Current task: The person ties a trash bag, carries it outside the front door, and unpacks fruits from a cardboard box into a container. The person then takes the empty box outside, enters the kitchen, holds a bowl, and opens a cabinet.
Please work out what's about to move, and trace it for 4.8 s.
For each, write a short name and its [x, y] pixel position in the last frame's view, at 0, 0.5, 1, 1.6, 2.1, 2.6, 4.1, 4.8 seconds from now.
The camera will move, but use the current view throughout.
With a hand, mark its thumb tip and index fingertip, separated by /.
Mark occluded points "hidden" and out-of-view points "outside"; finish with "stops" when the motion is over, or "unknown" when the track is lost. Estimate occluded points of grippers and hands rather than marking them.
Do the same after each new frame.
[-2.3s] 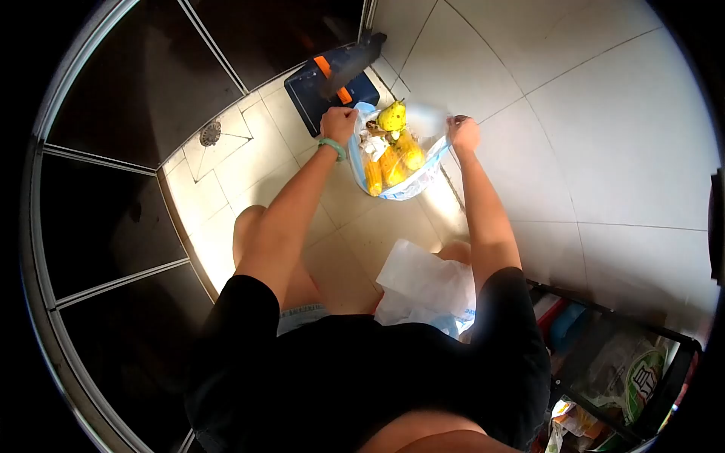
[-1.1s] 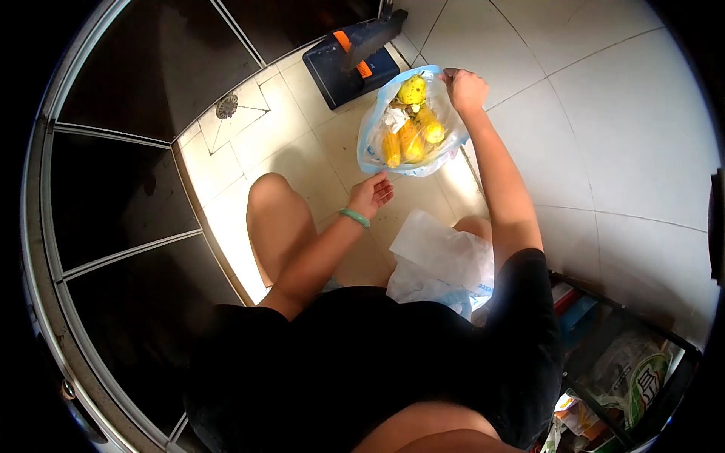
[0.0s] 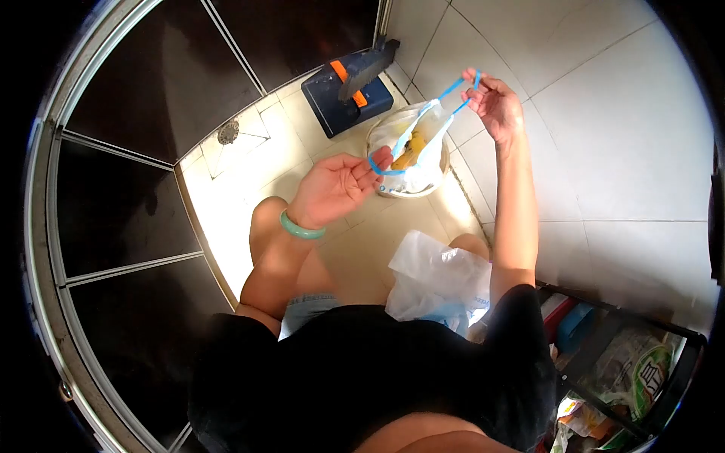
filled white trash bag with blue drawstring: [413, 153] [385, 190] [386, 194] [388, 187] [387, 208] [383, 188] [410, 204] [415, 210]
left hand: [355, 159]/[374, 152] [368, 134]/[377, 116] [390, 167]/[397, 161] [291, 197]/[293, 196] [400, 179]/[396, 123] [330, 195]/[334, 200] [475, 114]/[468, 119] [485, 91]/[461, 119]
right hand: [482, 78]/[466, 75] [398, 148]/[387, 144] [440, 152]/[455, 158] [480, 171]/[483, 189] [392, 181]/[380, 157] [458, 158]/[466, 173] [428, 220]/[439, 220] [409, 207]/[408, 213]

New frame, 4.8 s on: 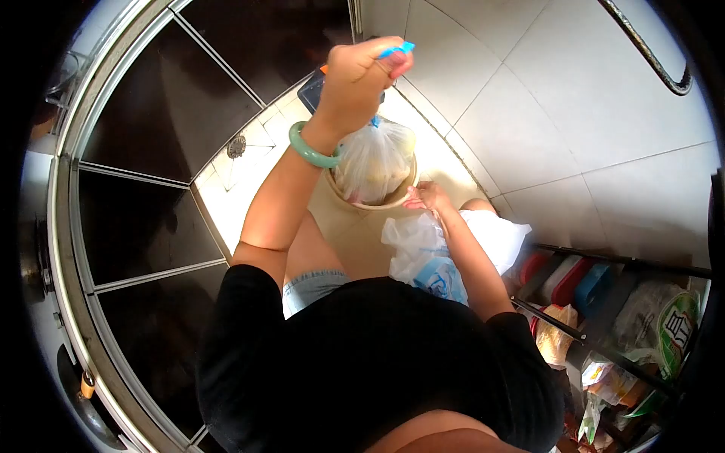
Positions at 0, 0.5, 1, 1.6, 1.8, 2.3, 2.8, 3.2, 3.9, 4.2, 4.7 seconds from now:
filled white trash bag with blue drawstring: [373, 161] [383, 153] [273, 143] [217, 143] [203, 157] [195, 175] [195, 183] [200, 179] [201, 184] stops
empty white trash bag with blue print: [436, 255] [436, 255] [436, 255] [449, 271] [448, 237] [399, 194] [385, 195] [385, 207] [374, 186] [372, 188] [366, 178]
left hand: [406, 49]/[397, 79] outside unknown

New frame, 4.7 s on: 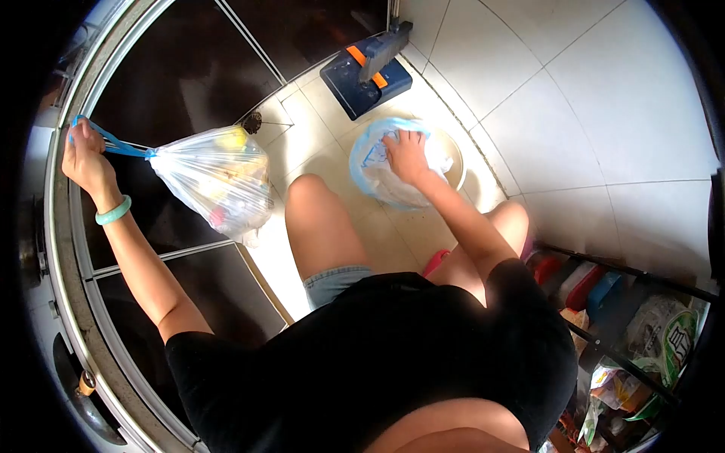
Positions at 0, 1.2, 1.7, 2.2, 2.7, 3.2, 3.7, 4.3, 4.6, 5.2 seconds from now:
filled white trash bag with blue drawstring: [217, 181] [224, 177] [224, 178] [217, 179] [219, 179] [218, 175] [209, 179] [201, 185] [140, 212] [46, 274]
empty white trash bag with blue print: [391, 168] [420, 163] [420, 163] [416, 158] [418, 159] [420, 170] [409, 175] [438, 143] stops
small beige trash bin: [428, 161] [428, 161] [428, 161] [428, 161] [428, 161] [428, 161] [409, 177] [436, 144] stops
left hand: [74, 124]/[90, 123] [108, 139]/[121, 142] [103, 144]/[117, 144] [107, 142]/[122, 141] [105, 146]/[121, 149] [114, 140]/[128, 143] [115, 153]/[129, 156] [113, 140]/[125, 145] [91, 126]/[102, 140] unknown
right hand: [391, 154]/[388, 142] [464, 171]/[467, 170] [459, 176]/[465, 172] [458, 168]/[461, 162] [365, 155]/[373, 138] [408, 105]/[420, 121] [379, 217]/[375, 204] [416, 166]/[403, 162] [412, 179]/[407, 191] [417, 322]/[412, 315]

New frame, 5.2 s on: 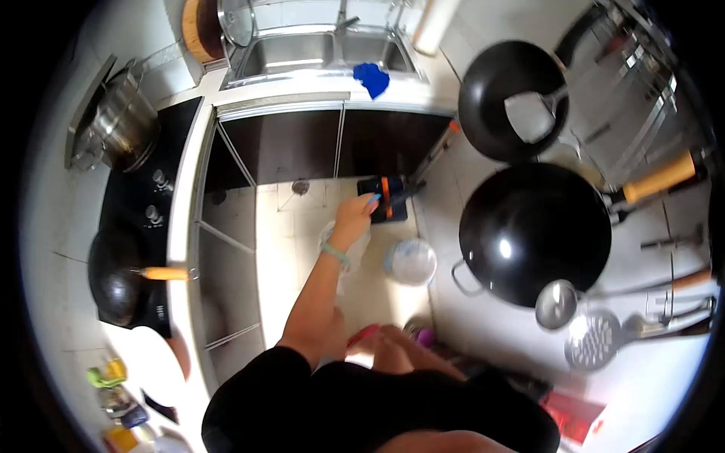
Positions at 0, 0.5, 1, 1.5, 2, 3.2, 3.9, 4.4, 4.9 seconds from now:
filled white trash bag with blue drawstring: [349, 247] [397, 317] [418, 370] outside outside hidden hidden hidden hidden
left hand: [374, 203]/[372, 207] [422, 277]/[414, 276] [427, 365]/[419, 359] outside outside unknown
right hand: [383, 332]/[381, 329] [406, 385]/[402, 384] [364, 447]/[359, 444] outside outside unknown

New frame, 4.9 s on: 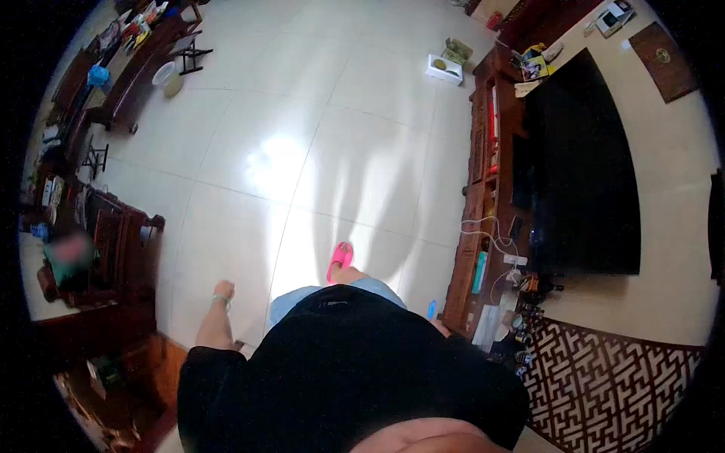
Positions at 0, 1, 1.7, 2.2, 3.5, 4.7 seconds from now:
filled white trash bag with blue drawstring: [402, 245] [433, 103] [456, 59] [481, 32] [541, 43] [554, 106]
dark red wooden door with metal handle: hidden hidden hidden hidden [580, 42] [601, 60]
left hand: [232, 278]/[234, 279] outside outside outside [579, 52]/[579, 53] [603, 71]/[601, 71]
right hand: [426, 318]/[424, 321] [463, 103]/[463, 102] [479, 45]/[480, 46] [506, 26]/[506, 26] [550, 36]/[549, 37] [563, 102]/[562, 102]

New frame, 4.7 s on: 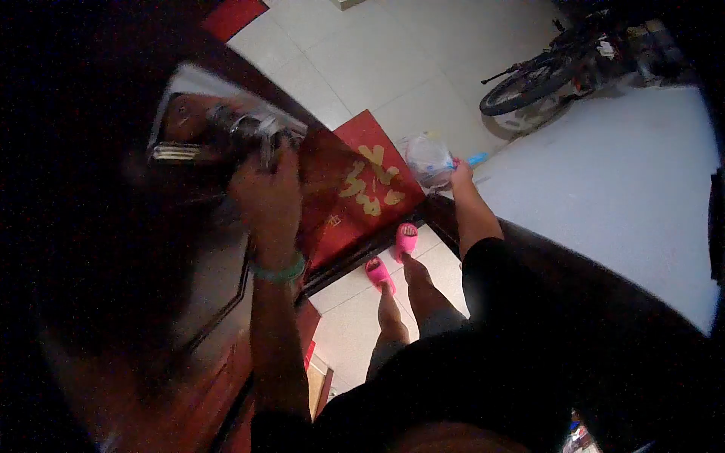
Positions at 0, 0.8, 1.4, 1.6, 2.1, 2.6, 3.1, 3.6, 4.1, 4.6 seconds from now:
filled white trash bag with blue drawstring: [428, 160] [452, 157] [454, 153] [454, 156] [454, 156] hidden hidden hidden hidden hidden
dark red wooden door with metal handle: [193, 238] [276, 176] [303, 160] [255, 179] [161, 243] [272, 309] [347, 402] [390, 381] [367, 369] [141, 240]
left hand: [288, 139]/[285, 150] [254, 150]/[244, 163] [282, 140]/[277, 150] [300, 146]/[294, 155] [356, 204]/[337, 201] [400, 281]/[376, 259] [441, 372]/[419, 362] [431, 382]/[405, 375] [401, 365]/[363, 359] [436, 339]/[427, 331]
right hand: [461, 158]/[456, 157] [479, 177]/[481, 178] [468, 165]/[479, 164] [432, 191]/[438, 185] [396, 315]/[394, 310] [452, 358]/[450, 358] [438, 407]/[436, 406] [467, 409]/[465, 406] [524, 398]/[522, 396] [538, 380]/[537, 378]

